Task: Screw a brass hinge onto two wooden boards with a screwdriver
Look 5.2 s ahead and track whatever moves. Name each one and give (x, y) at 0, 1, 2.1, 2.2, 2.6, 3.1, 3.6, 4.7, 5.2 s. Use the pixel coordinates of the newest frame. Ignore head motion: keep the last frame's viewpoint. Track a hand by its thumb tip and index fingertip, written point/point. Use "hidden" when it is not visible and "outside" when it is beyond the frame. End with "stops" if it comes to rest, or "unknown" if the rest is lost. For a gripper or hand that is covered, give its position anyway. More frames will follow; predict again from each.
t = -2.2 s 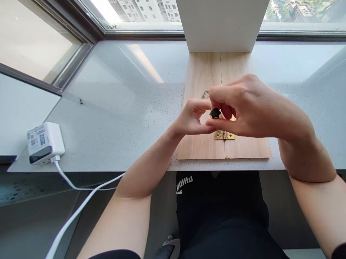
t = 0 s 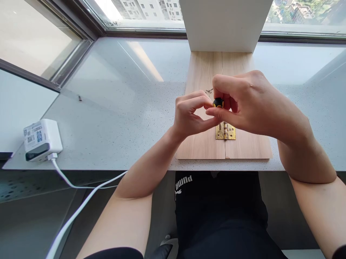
yellow and black screwdriver: (217, 104) (213, 111) (214, 111) (214, 110) (218, 109) (221, 110) (219, 107) (247, 82) (244, 85)
left hand: (228, 123)/(211, 113) (227, 134)/(216, 119) (224, 130)/(215, 124) (225, 127)/(214, 123) (228, 128)/(215, 118) (226, 127)/(221, 122) (227, 125)/(215, 119) (199, 97)/(205, 92) (202, 97)/(207, 95)
right hand: (206, 109)/(225, 109) (215, 113)/(216, 122) (200, 122)/(221, 118) (202, 121)/(222, 117) (207, 117)/(227, 115) (210, 119)/(223, 118) (217, 121)/(228, 120) (245, 79)/(255, 82) (239, 84)/(249, 86)

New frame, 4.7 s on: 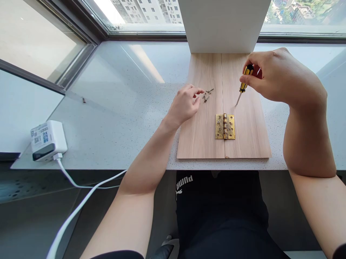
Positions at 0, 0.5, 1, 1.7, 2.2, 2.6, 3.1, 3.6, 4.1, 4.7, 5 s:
yellow and black screwdriver: (244, 82) (241, 85) (238, 86) (249, 80) (252, 85) (252, 86) (250, 89) (239, 104) (227, 120) (230, 126) (227, 125)
small metal screw: (204, 97) (204, 97) (209, 102) (219, 111) (219, 133) stops
left hand: (198, 98)/(204, 93) (202, 98)/(207, 96) (200, 99)/(204, 99) (217, 110)/(220, 110) (222, 134)/(218, 131) (219, 134)/(220, 135) (217, 135)/(216, 137) (219, 137)/(219, 132) (222, 139)/(225, 131) (222, 136)/(221, 134) (221, 136)/(220, 135)
right hand: (242, 79)/(252, 82) (236, 85)/(246, 86) (235, 87)/(245, 88) (247, 77)/(255, 81) (248, 83)/(260, 82) (246, 83)/(260, 82) (246, 87)/(257, 86) unknown

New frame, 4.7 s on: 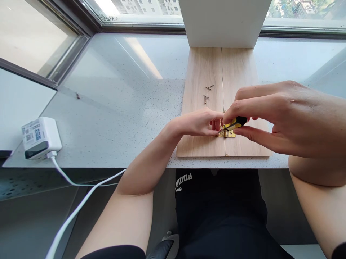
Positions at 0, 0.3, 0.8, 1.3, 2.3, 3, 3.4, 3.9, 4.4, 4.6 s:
yellow and black screwdriver: (234, 124) (231, 124) (225, 121) (227, 118) (219, 121) (215, 124) stops
left hand: (222, 135)/(222, 132) (222, 135)/(221, 133) (218, 133)/(218, 133) (195, 81)/(191, 82) (190, 80)/(183, 82) (190, 78)/(183, 83) (189, 78)/(183, 83) (189, 80)/(184, 83) (191, 78)/(184, 83) (191, 77)/(184, 83)
right hand: (239, 129)/(240, 140) (236, 126)/(238, 139) (223, 119)/(238, 130) (222, 120)/(229, 124) (222, 118)/(219, 123) (216, 124)/(209, 127) (211, 122)/(220, 125) (221, 119)/(194, 110) (222, 121)/(206, 121) (220, 122)/(203, 118)

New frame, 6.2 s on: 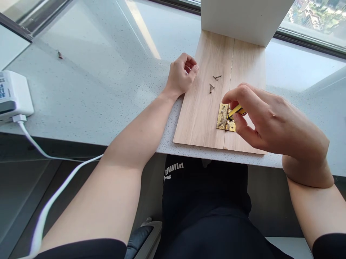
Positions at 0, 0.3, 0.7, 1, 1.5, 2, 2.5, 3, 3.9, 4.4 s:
left hand: (206, 60)/(193, 67) (203, 65)/(194, 66) (204, 63)/(194, 66) (205, 63)/(194, 66) (205, 62)/(194, 66) (202, 63)/(194, 66) (200, 64)/(194, 66) (199, 65)/(194, 66) (201, 61)/(194, 66) (201, 62)/(194, 66)

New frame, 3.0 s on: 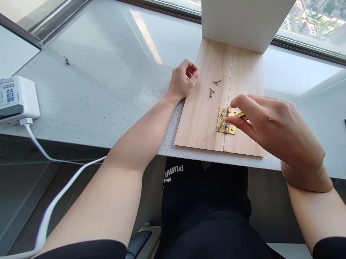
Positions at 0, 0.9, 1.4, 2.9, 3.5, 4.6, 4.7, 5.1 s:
left hand: (200, 71)/(195, 72) (202, 68)/(195, 72) (201, 69)/(195, 72) (202, 69)/(195, 72) (206, 70)/(194, 73) (206, 67)/(194, 74) (206, 67)/(194, 74) (204, 71)/(195, 74)
right hand: (235, 116)/(237, 119) (240, 119)/(227, 121) (239, 112)/(231, 112) (241, 124)/(229, 122) (242, 123)/(231, 121) (238, 120)/(234, 121) (241, 122)/(230, 122) (237, 117)/(237, 116)

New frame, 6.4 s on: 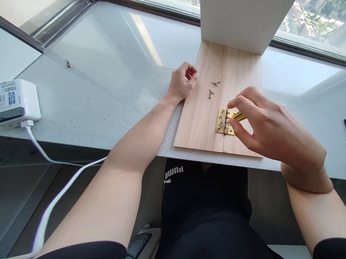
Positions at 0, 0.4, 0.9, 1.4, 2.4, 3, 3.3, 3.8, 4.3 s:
right hand: (236, 118)/(231, 116) (232, 121)/(232, 121) (233, 123)/(228, 122) (236, 124)/(227, 123) (235, 120)/(233, 121) (232, 121)/(238, 124) (236, 122)/(225, 120) (231, 122)/(231, 123) (229, 119)/(235, 124)

